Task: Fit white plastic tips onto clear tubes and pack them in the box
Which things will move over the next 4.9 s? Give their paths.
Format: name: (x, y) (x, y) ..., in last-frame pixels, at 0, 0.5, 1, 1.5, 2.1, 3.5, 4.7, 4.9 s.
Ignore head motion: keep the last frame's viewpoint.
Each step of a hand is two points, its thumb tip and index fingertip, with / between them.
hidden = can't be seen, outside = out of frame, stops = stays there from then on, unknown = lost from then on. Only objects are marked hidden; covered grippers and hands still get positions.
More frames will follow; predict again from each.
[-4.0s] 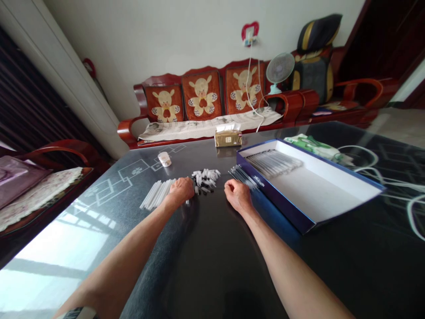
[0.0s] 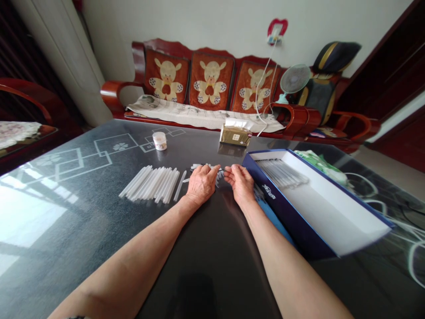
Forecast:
left hand: (216, 173)/(220, 166) (212, 172)/(216, 165) (211, 170)/(215, 164) (216, 174)/(219, 170) stops
right hand: (233, 165)/(233, 167) (220, 176)/(216, 174) (218, 190)/(213, 190) (224, 174)/(224, 171) (224, 174)/(225, 171) (223, 169)/(222, 180) (223, 170)/(221, 179) (223, 173)/(221, 178)

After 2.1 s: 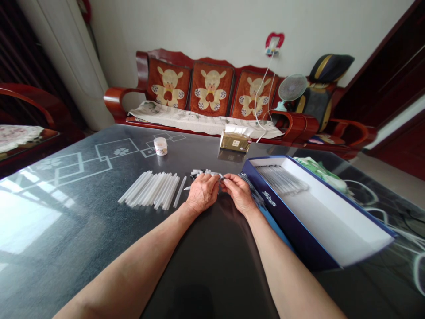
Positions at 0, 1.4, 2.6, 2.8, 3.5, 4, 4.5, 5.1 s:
translucent pen tube: (201, 184) (203, 180) (202, 181) (202, 180) (202, 181) (202, 181) (208, 172) (199, 169)
small pen tip: (222, 180) (222, 181) (221, 181) (221, 180) (221, 181) (221, 181) (224, 177) (211, 181)
left hand: (217, 182)/(220, 178) (218, 183)/(221, 181) (218, 183)/(220, 180) (217, 183)/(220, 179) (218, 183)/(220, 181) (218, 184)/(220, 181) (217, 178)/(218, 173) (202, 166)/(204, 173)
right hand: (224, 180)/(225, 178) (223, 175)/(222, 186) (223, 177)/(221, 185) (223, 180)/(221, 184) (223, 177)/(222, 187) (223, 178)/(222, 188) (227, 173)/(224, 180) (222, 179)/(218, 184)

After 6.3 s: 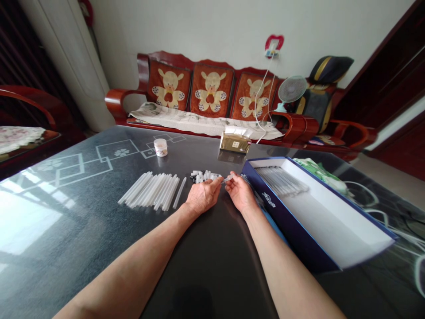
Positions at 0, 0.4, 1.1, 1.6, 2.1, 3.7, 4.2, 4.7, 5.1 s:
translucent pen tube: (210, 182) (209, 180) (210, 180) (215, 176) (267, 157) hidden hidden hidden hidden
translucent pen tube: (179, 193) (179, 193) (179, 193) (179, 193) (179, 193) hidden hidden (181, 200) (203, 177)
white plastic pen cap: (228, 179) (225, 177) (222, 179) (225, 179) (281, 164) hidden hidden hidden hidden
left hand: (219, 186)/(222, 179) (219, 185)/(220, 179) (218, 186)/(215, 186) (218, 182)/(217, 178) (212, 180)/(215, 167) (195, 181)/(194, 183) unknown
right hand: (232, 175)/(233, 173) (229, 176)/(229, 172) (225, 176)/(226, 177) (222, 183)/(219, 179) (278, 168)/(273, 166) (232, 194)/(227, 195) stops

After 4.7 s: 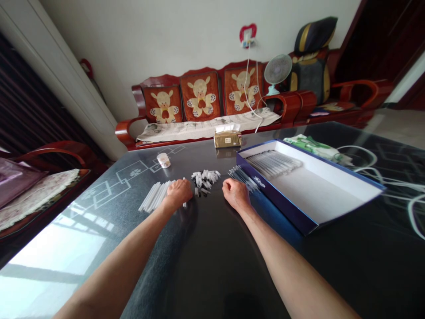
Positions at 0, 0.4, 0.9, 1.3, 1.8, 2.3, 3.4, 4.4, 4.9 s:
translucent pen tube: (185, 198) (197, 176) (202, 174) (197, 180) (197, 181) (196, 184) stops
thin pen refill: hidden hidden hidden hidden (230, 172) (234, 172) (221, 173) hidden hidden
left hand: (187, 189)/(190, 189) (203, 182)/(203, 176) (207, 178)/(210, 172) (210, 178)/(212, 175) (211, 178)/(213, 173) (212, 179)/(212, 177) (210, 179)/(210, 179) (200, 174)/(203, 166) (206, 176)/(208, 170)
right hand: (227, 185)/(224, 188) (226, 184)/(223, 187) (244, 175)/(242, 171) (233, 179)/(234, 181) (232, 175)/(232, 178) (227, 169)/(225, 171) (226, 169)/(228, 170) (207, 196)/(204, 196) (216, 176)/(214, 173)

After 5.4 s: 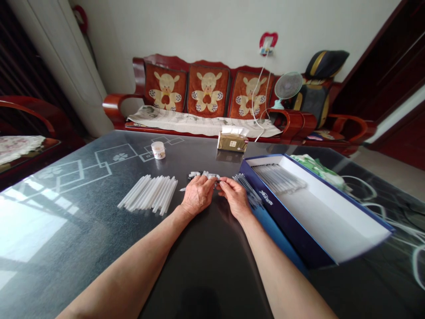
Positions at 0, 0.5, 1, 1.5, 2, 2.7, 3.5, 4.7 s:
translucent pen tube: (197, 186) (198, 186) (198, 186) (198, 186) (199, 186) (199, 187) (200, 187) (189, 172)
small pen tip: (218, 181) (217, 181) (217, 182) (217, 184) (218, 185) (218, 186) (218, 186) (192, 195)
left hand: (213, 185)/(216, 180) (214, 185)/(217, 181) (213, 185)/(215, 184) (215, 187)/(215, 187) (215, 187)/(216, 187) (214, 188)/(216, 186) (215, 189)/(216, 187) (188, 163)/(194, 163)
right hand: (220, 182)/(220, 179) (219, 182)/(218, 180) (218, 183)/(218, 182) (218, 182)/(218, 186) (222, 180)/(218, 190) (220, 183)/(218, 188) (220, 182)/(219, 194) (206, 193)/(203, 192)

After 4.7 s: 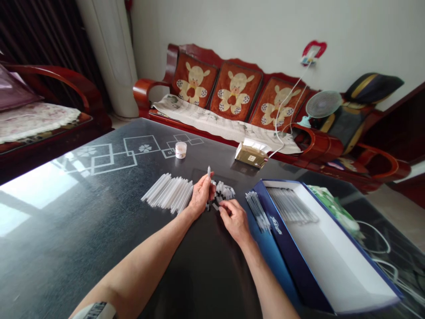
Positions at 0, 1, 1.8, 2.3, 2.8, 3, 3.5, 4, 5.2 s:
translucent pen tube: (209, 183) (218, 193) (218, 194) (217, 193) (216, 193) (216, 192) (223, 192) (282, 193) hidden
white plastic pen cap: (216, 206) (235, 187) (232, 188) (230, 189) (227, 189) (226, 189) (235, 195) (294, 200) hidden
left hand: (211, 176)/(214, 175) (224, 198)/(227, 189) (224, 197)/(227, 189) (224, 196)/(225, 191) (223, 195)/(220, 197) (221, 195)/(220, 197) (224, 195)/(224, 189) (221, 193)/(225, 181) (216, 191)/(222, 185)
right hand: (221, 207)/(218, 205) (240, 188)/(240, 185) (237, 188)/(237, 185) (235, 189)/(235, 186) (232, 188)/(232, 185) (232, 188)/(231, 185) (230, 194)/(230, 192) (290, 202)/(286, 199) (236, 199)/(232, 198)

